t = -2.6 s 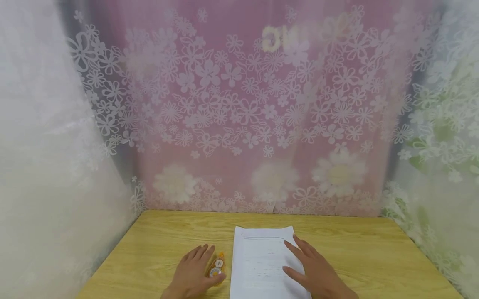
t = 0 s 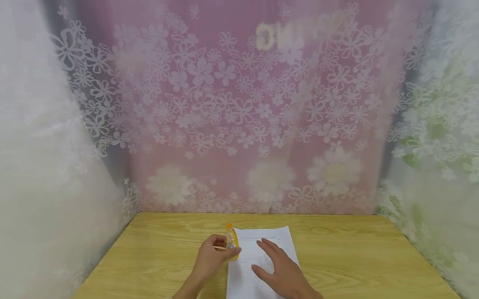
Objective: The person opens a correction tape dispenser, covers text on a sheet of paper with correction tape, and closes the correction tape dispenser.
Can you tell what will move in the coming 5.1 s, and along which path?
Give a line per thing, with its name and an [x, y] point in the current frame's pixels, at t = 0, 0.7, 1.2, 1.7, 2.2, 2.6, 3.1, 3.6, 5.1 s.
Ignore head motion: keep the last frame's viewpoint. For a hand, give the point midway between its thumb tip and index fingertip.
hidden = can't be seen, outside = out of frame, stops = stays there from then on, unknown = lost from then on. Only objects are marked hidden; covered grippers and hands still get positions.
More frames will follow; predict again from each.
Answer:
orange correction tape dispenser: [233, 243] [258, 245] [267, 252] [267, 260] [269, 261] [273, 262] [273, 264] [273, 267] [267, 267]
left hand: [239, 243] [264, 248] [256, 237] [257, 247] [256, 250] [258, 251] [259, 255] [259, 262] [269, 266]
right hand: [259, 251] [265, 252] [275, 253] [276, 260] [281, 257] [285, 256] [286, 258] [286, 260] [279, 263]

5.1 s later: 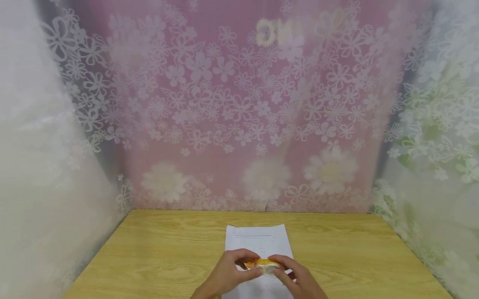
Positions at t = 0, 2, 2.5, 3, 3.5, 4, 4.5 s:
orange correction tape dispenser: [263, 266] [317, 249] [320, 254] [324, 257] [328, 256] [326, 252] [310, 248]
stapled printed paper sheets: [258, 257] [258, 257] [258, 257] [261, 269] [264, 268] [264, 267] [250, 262]
right hand: [276, 262] [329, 243] [333, 248] [338, 252] [342, 250] [340, 247] [323, 241]

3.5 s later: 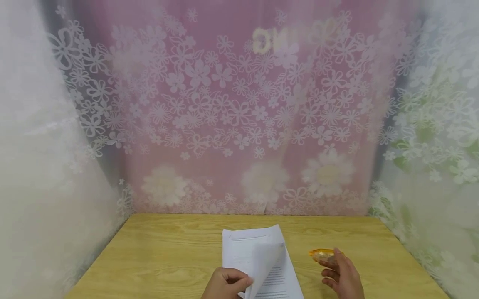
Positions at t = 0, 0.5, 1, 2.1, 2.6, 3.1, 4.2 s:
orange correction tape dispenser: [325, 257] [323, 253] [308, 249] [276, 253] [277, 254] stops
stapled printed paper sheets: [260, 266] [261, 266] [248, 262] [244, 261] [246, 262] [246, 262] [250, 262]
left hand: [259, 280] [240, 261] [179, 239] [150, 264] [157, 262] [208, 250] [229, 245]
right hand: [339, 251] [336, 248] [321, 242] [287, 243] [288, 246] stops

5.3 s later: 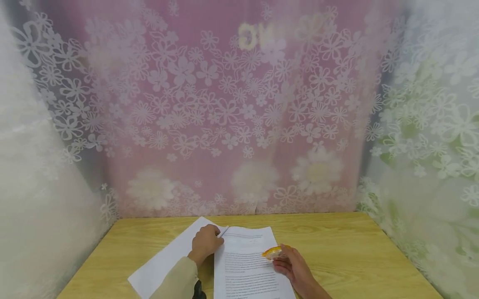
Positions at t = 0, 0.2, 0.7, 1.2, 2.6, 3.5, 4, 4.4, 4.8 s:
orange correction tape dispenser: [275, 252] [278, 251] [283, 251] [282, 253] [338, 251] [319, 249] [312, 247] [302, 246] [289, 245]
stapled printed paper sheets: [244, 263] [246, 263] [253, 259] [257, 263] [261, 245] [253, 269] [255, 271] [256, 267] [259, 265]
left hand: [225, 239] [230, 229] [246, 220] [259, 226] [239, 216] [228, 247] [238, 296] [241, 293] [242, 289]
right hand: [286, 246] [288, 245] [292, 247] [292, 247] [346, 245] [328, 243] [321, 240] [309, 238] [291, 237]

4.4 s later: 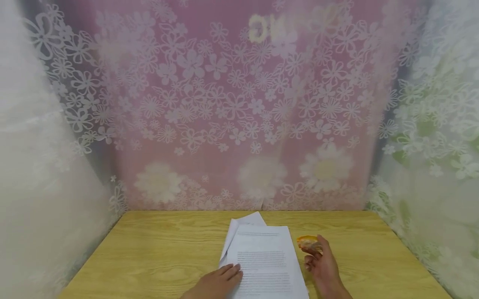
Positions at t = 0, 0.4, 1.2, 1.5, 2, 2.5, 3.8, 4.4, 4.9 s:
orange correction tape dispenser: [309, 244] [296, 243] [256, 233] [255, 236] [252, 238] stops
left hand: [247, 288] [248, 285] [245, 281] [245, 280] [245, 280] [246, 277] [246, 276] [244, 266] [244, 267]
right hand: [316, 236] [299, 235] [261, 226] [258, 229] [255, 230] stops

